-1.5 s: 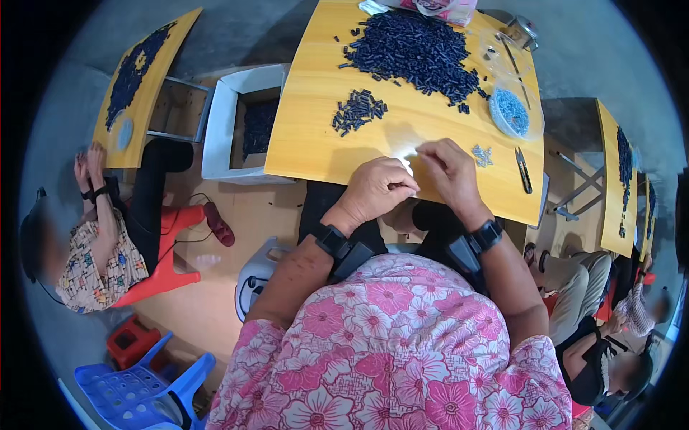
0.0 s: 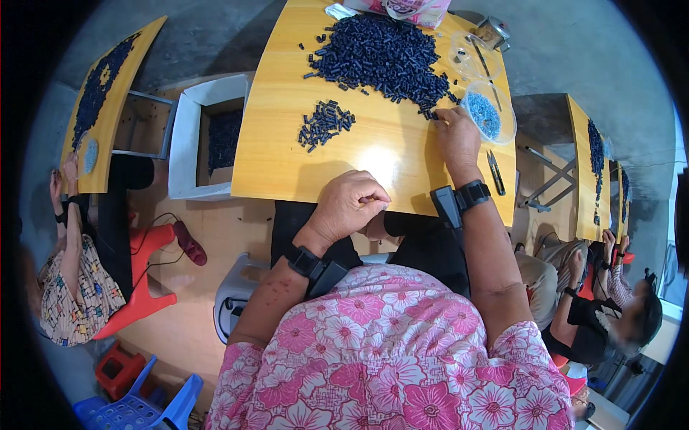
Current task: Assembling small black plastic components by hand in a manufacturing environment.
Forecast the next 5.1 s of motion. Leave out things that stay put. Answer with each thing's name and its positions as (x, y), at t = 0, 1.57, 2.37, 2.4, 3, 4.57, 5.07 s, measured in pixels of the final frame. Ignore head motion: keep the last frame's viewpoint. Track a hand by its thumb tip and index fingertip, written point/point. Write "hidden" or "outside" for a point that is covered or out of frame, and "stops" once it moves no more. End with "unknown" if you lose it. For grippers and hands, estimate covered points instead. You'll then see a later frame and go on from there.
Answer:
left hand: (381, 202)/(381, 202) (380, 183)/(379, 182) (377, 180)/(377, 180) (377, 180)/(377, 180) (375, 186)/(374, 186) stops
right hand: (439, 123)/(438, 114) (393, 186)/(391, 176) (390, 179)/(387, 172) (390, 179)/(387, 171) (387, 184)/(382, 176) (456, 174)/(456, 170) (457, 176)/(458, 174)

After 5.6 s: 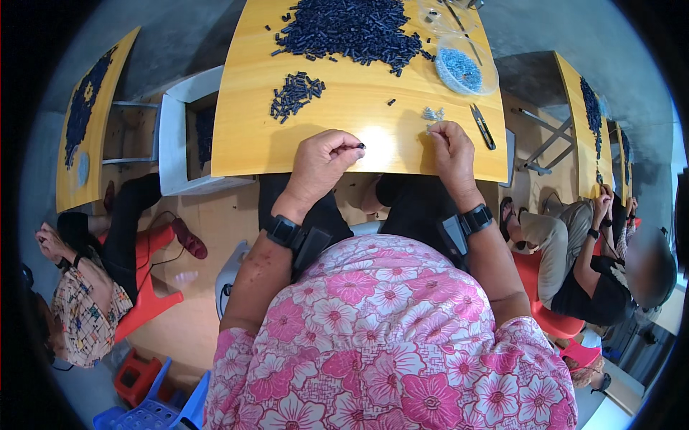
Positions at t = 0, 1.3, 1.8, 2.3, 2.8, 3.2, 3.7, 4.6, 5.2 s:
small black plastic sleeve: (391, 102) (391, 102) (391, 102) (391, 102) (391, 102) (391, 102) (383, 115) (367, 140) (367, 143)
tiny light blue insert: (428, 131) (370, 142) (367, 141) hidden hidden hidden hidden hidden hidden
right hand: (435, 133)/(435, 130) (376, 147)/(373, 137) (372, 148)/(371, 137) (373, 149)/(368, 136) (378, 148)/(364, 137) (388, 135)/(380, 126) (401, 109)/(389, 101) (373, 134)/(364, 130) (371, 137)/(364, 132)

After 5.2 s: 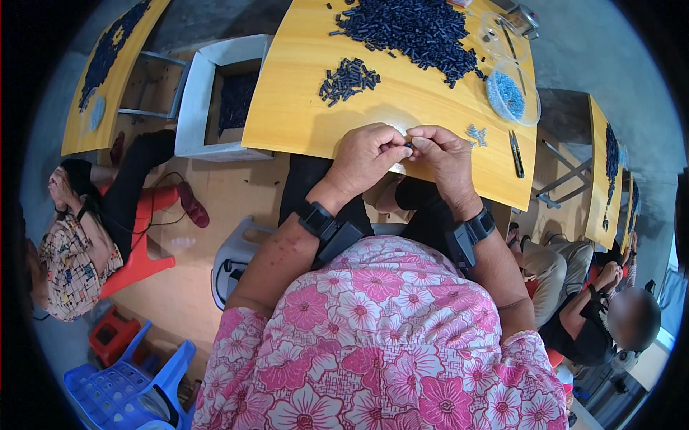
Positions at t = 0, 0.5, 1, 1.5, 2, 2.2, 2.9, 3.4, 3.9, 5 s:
right hand: (415, 140)/(409, 133) (413, 144)/(406, 137) (419, 144)/(409, 133) (417, 142)/(409, 136) (417, 146)/(410, 138) (416, 147)/(410, 140) (425, 139)/(411, 137) (416, 137)/(403, 150) (419, 133)/(407, 149) (421, 135)/(409, 146)

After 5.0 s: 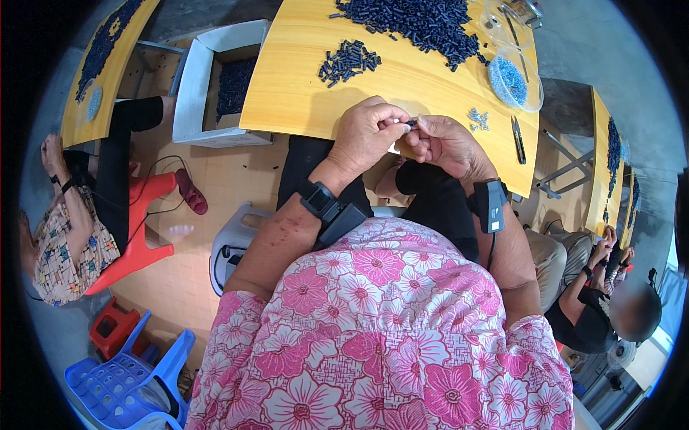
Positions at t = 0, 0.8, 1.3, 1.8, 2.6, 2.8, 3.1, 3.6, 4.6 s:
small black plastic part: (410, 123) (413, 129) (408, 136) (406, 138) (432, 126) (444, 132) (471, 152) hidden hidden
small black plastic sleeve: (415, 123) (411, 125) (407, 131) (406, 133) (438, 128) (452, 132) (477, 153) hidden hidden
left hand: (403, 128)/(404, 120) (403, 137)/(410, 112) (413, 152)/(413, 123) (414, 152)/(409, 126) (401, 148)/(411, 108) (399, 143)/(409, 108) (394, 139)/(405, 110) (387, 137)/(401, 113) (398, 143)/(401, 142)
right hand: (422, 117)/(411, 128) (416, 133)/(404, 126) (411, 141)/(404, 130) (408, 143)/(403, 129) (450, 128)/(421, 123) (464, 135)/(437, 133) (491, 156)/(465, 152) (519, 209)/(515, 202) (457, 96)/(454, 78)

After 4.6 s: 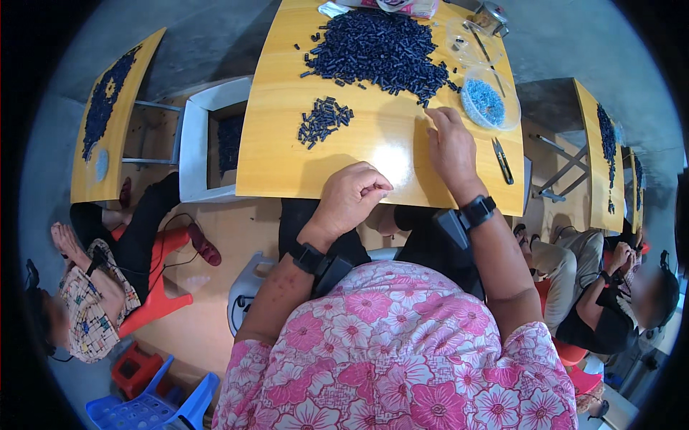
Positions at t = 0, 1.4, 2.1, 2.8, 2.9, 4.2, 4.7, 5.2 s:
left hand: (382, 191)/(385, 189) (382, 176)/(381, 166) (380, 174)/(381, 172) (380, 180)/(379, 177) stops
right hand: (434, 132)/(428, 113) (392, 176)/(390, 164) (391, 176)/(387, 166) (388, 175)/(382, 170) (386, 176)/(380, 171) (446, 167)/(449, 161) (440, 164)/(435, 157) (435, 165)/(432, 161)

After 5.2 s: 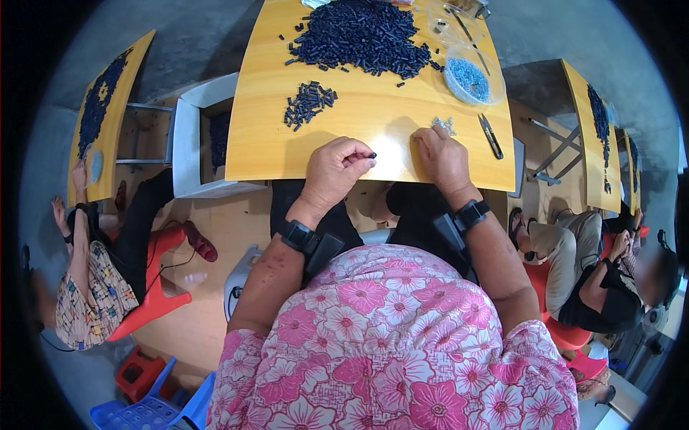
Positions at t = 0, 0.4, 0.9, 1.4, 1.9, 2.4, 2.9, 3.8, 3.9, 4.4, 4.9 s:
small black plastic sleeve: (401, 84) (401, 84) (401, 84) (401, 84) (401, 84) (401, 84) (400, 85) (382, 131) (379, 140) (374, 147) (372, 146)
tiny light blue insert: hidden (394, 142) (378, 150) hidden hidden hidden hidden hidden hidden hidden hidden
right hand: (422, 143)/(418, 139) (405, 143)/(402, 139) (384, 156)/(383, 145) (379, 155)/(376, 146) (384, 160)/(374, 151) (388, 129)/(387, 123) (408, 90)/(405, 85) (390, 135)/(383, 124) (385, 139)/(377, 133) (380, 144)/(372, 139) (380, 147)/(374, 140)

